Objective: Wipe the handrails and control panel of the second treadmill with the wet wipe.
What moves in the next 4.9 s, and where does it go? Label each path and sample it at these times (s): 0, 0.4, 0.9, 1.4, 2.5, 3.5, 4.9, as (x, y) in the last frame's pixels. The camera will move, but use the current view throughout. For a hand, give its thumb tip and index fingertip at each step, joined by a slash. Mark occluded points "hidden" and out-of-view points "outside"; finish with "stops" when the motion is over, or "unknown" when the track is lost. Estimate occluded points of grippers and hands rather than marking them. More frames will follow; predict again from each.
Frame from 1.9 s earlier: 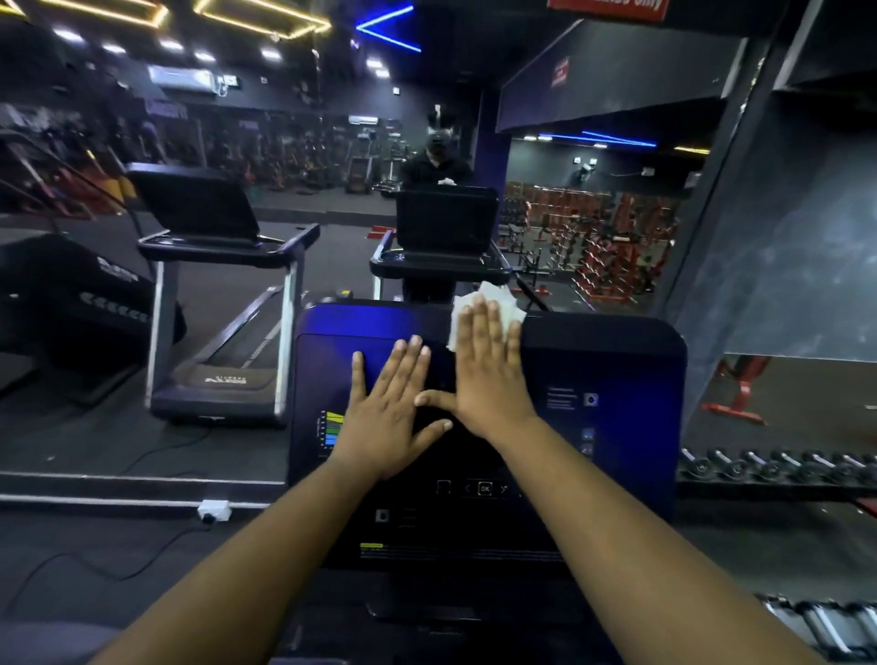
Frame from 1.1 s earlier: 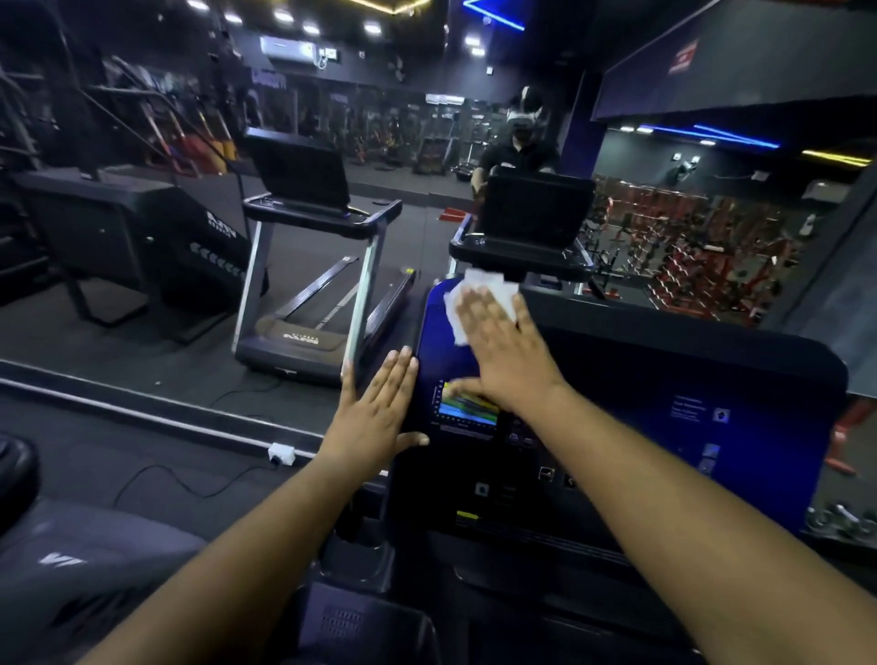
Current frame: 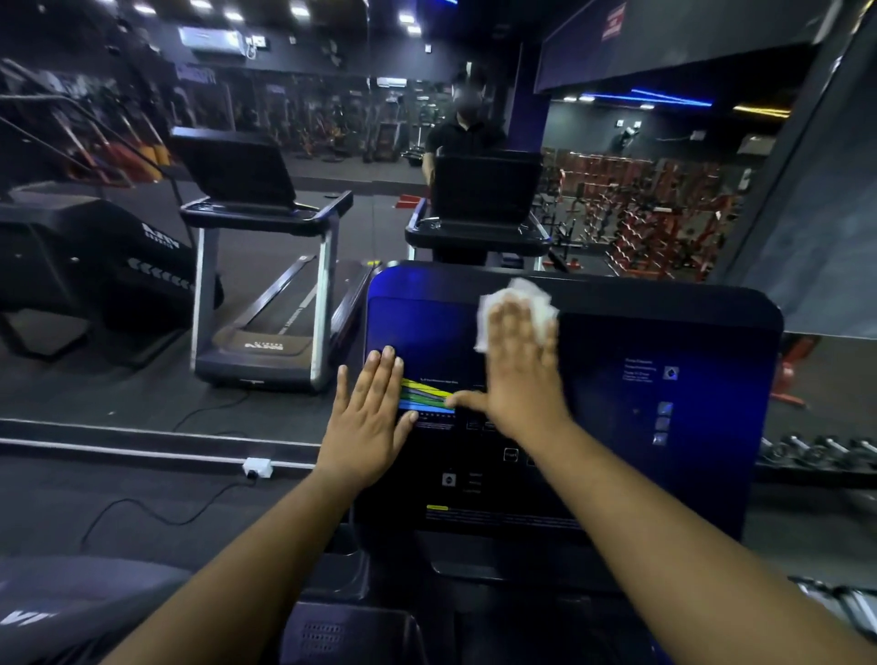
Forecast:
white wet wipe: (515, 313) (589, 334) (561, 387) (618, 371) (659, 344) (668, 363) (702, 467)
left hand: (408, 408)/(390, 359) (426, 404)/(409, 348) (506, 386)/(497, 326) (510, 387)/(500, 327) (512, 389)/(501, 327) (510, 389)/(500, 327) (557, 463)/(555, 404)
right hand: (445, 402)/(496, 310) (526, 409)/(573, 326) (506, 475)/(547, 388) (536, 438)/(599, 371) (570, 403)/(643, 338) (596, 432)/(657, 358) (613, 513)/(687, 462)

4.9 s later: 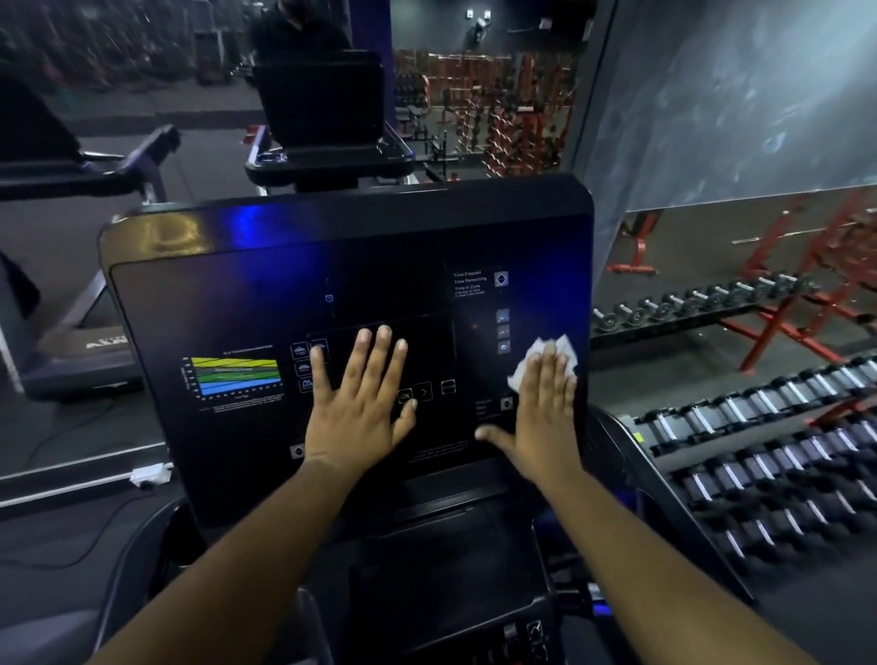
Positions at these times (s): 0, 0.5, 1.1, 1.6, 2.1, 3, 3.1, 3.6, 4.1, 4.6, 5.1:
white wet wipe: (544, 362) (560, 251) (542, 293) (533, 419) (493, 292) (463, 425) (454, 419) (400, 392) (340, 264) (303, 395) (258, 463)
left hand: (410, 398)/(394, 340) (411, 398)/(394, 339) (411, 398)/(394, 338) (411, 399)/(394, 338) (411, 398)/(395, 339) (402, 410)/(389, 351) (391, 424)/(377, 364) (320, 444)/(292, 382) (299, 458)/(270, 395) (253, 462)/(209, 404) (182, 489)/(142, 435)
right hand: (472, 429)/(534, 360) (481, 316)/(551, 245) (470, 362)/(532, 287) (478, 485)/(520, 410) (477, 334)/(485, 287) (462, 474)/(444, 429) (461, 469)/(434, 419) (397, 461)/(379, 400) (315, 371)/(320, 259) (323, 481)/(277, 392) (285, 562)/(233, 469)

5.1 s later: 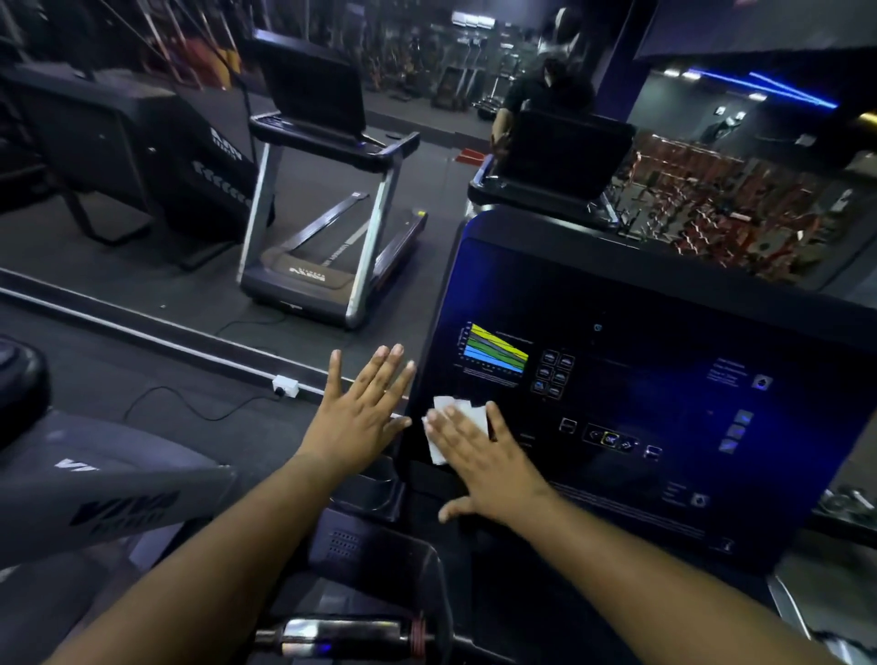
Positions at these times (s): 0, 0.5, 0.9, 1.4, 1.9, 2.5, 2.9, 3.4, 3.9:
white wet wipe: (456, 426) (451, 305) (435, 471) (588, 531) (692, 593) (625, 634) (486, 622) (515, 599) outside
left hand: (404, 416)/(402, 362) (389, 411)/(381, 351) (395, 472)/(411, 419) (498, 527)/(518, 469) (554, 567)/(559, 501) outside/(436, 568) outside/(433, 568) stops
right hand: (443, 517)/(438, 420) (404, 386)/(432, 295) (416, 548)/(418, 462) (603, 571)/(569, 522) (694, 643)/(681, 575) (572, 658)/(600, 605) outside/(472, 590) (470, 631)/(498, 572) outside/(608, 656)

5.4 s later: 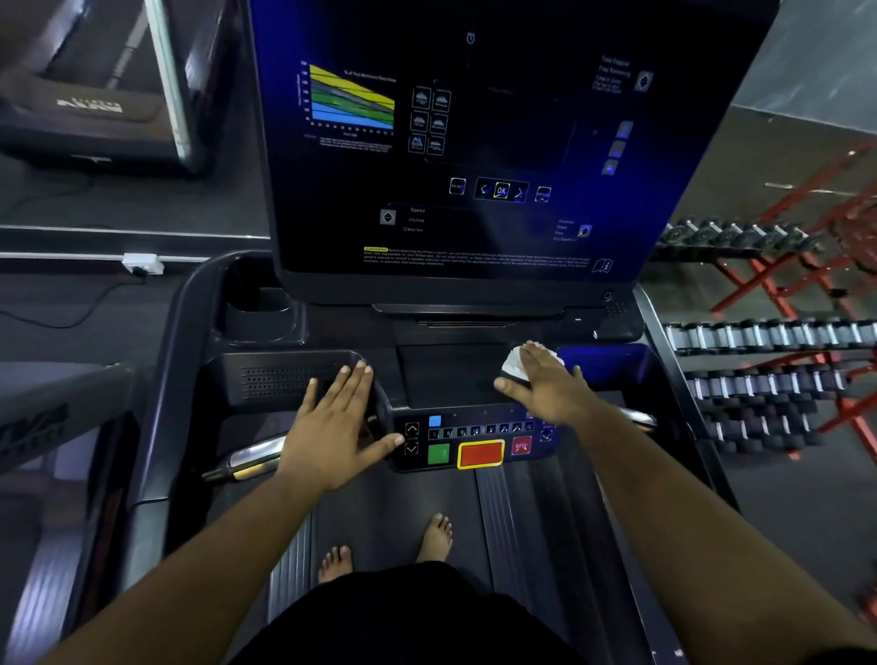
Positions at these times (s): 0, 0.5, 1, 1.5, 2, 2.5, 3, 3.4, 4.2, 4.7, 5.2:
white wet wipe: (529, 362) (463, 402) (460, 436) (518, 430) (548, 430) (553, 395) (378, 370) (396, 401) (435, 418) (528, 416) (521, 439)
left hand: (397, 433)/(364, 367) (393, 428)/(365, 367) (388, 433)/(374, 371) (389, 433)/(374, 370) (390, 435)/(374, 369) (391, 435)/(374, 370) (366, 445)/(345, 386) (369, 449)/(346, 379) (368, 461)/(354, 387) (409, 487)/(393, 412) (475, 537)/(428, 473)
right hand: (499, 378)/(524, 343) (391, 481)/(458, 400) (403, 511)/(451, 436) (444, 483)/(517, 426) (484, 459)/(555, 425) (490, 421)/(556, 381) (322, 424)/(356, 360) (360, 487)/(379, 388) (391, 502)/(418, 413) (493, 493)/(515, 414) (542, 470)/(511, 442)

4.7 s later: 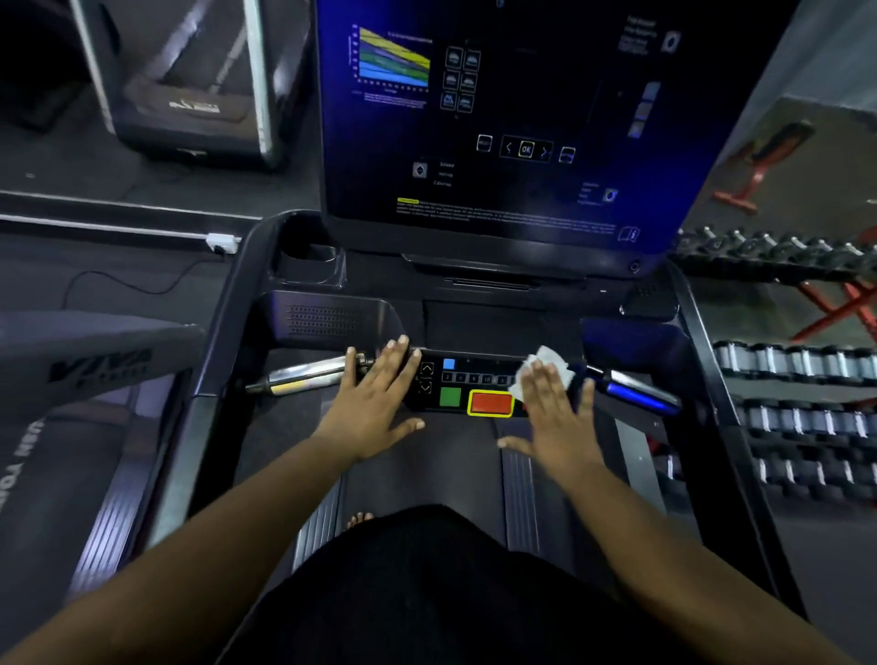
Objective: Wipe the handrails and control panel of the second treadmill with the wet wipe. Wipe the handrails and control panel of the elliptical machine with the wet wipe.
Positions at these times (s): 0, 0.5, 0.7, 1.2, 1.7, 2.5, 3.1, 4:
white wet wipe: (541, 373) (534, 397) (484, 461) outside hidden hidden hidden hidden
left hand: (421, 421)/(412, 351) (476, 474)/(439, 410) (478, 492)/(436, 447) outside unknown
right hand: (500, 442)/(529, 372) (553, 430)/(523, 399) (495, 465)/(478, 457) outside unknown

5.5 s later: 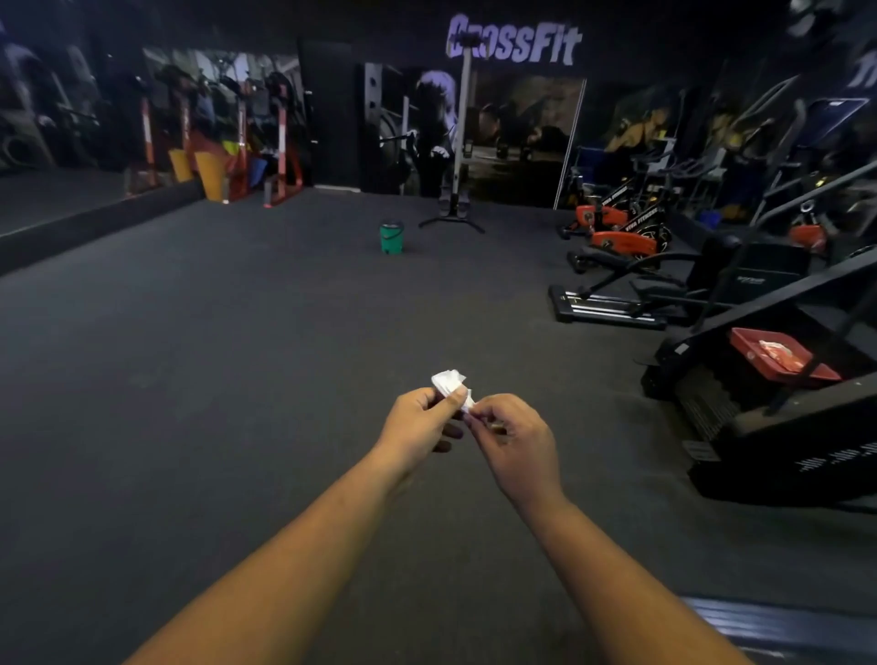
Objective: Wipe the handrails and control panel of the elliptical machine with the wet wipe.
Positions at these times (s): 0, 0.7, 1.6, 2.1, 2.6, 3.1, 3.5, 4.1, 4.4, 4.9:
white wet wipe: (452, 389) (470, 275) (516, 215) (540, 200) (577, 192) (611, 180) (646, 177) (680, 171) (694, 165) (729, 156)
left hand: (462, 389)/(466, 410) (465, 274)/(475, 286) (511, 200)/(515, 210) (538, 193)/(538, 195) (576, 188)/(578, 185) (610, 176)/(610, 175) (642, 175)/(644, 173) (679, 168)/(679, 170) (695, 162)/(696, 163) (732, 152)/(732, 153)
right hand: (471, 418)/(475, 419) (480, 281)/(478, 284) (521, 214)/(521, 222) (546, 192)/(544, 199) (584, 191)/(585, 182) (618, 177)/(617, 178) (655, 173)/(653, 175) (685, 171)/(685, 172) (696, 162)/(697, 162) (731, 152)/(733, 155)

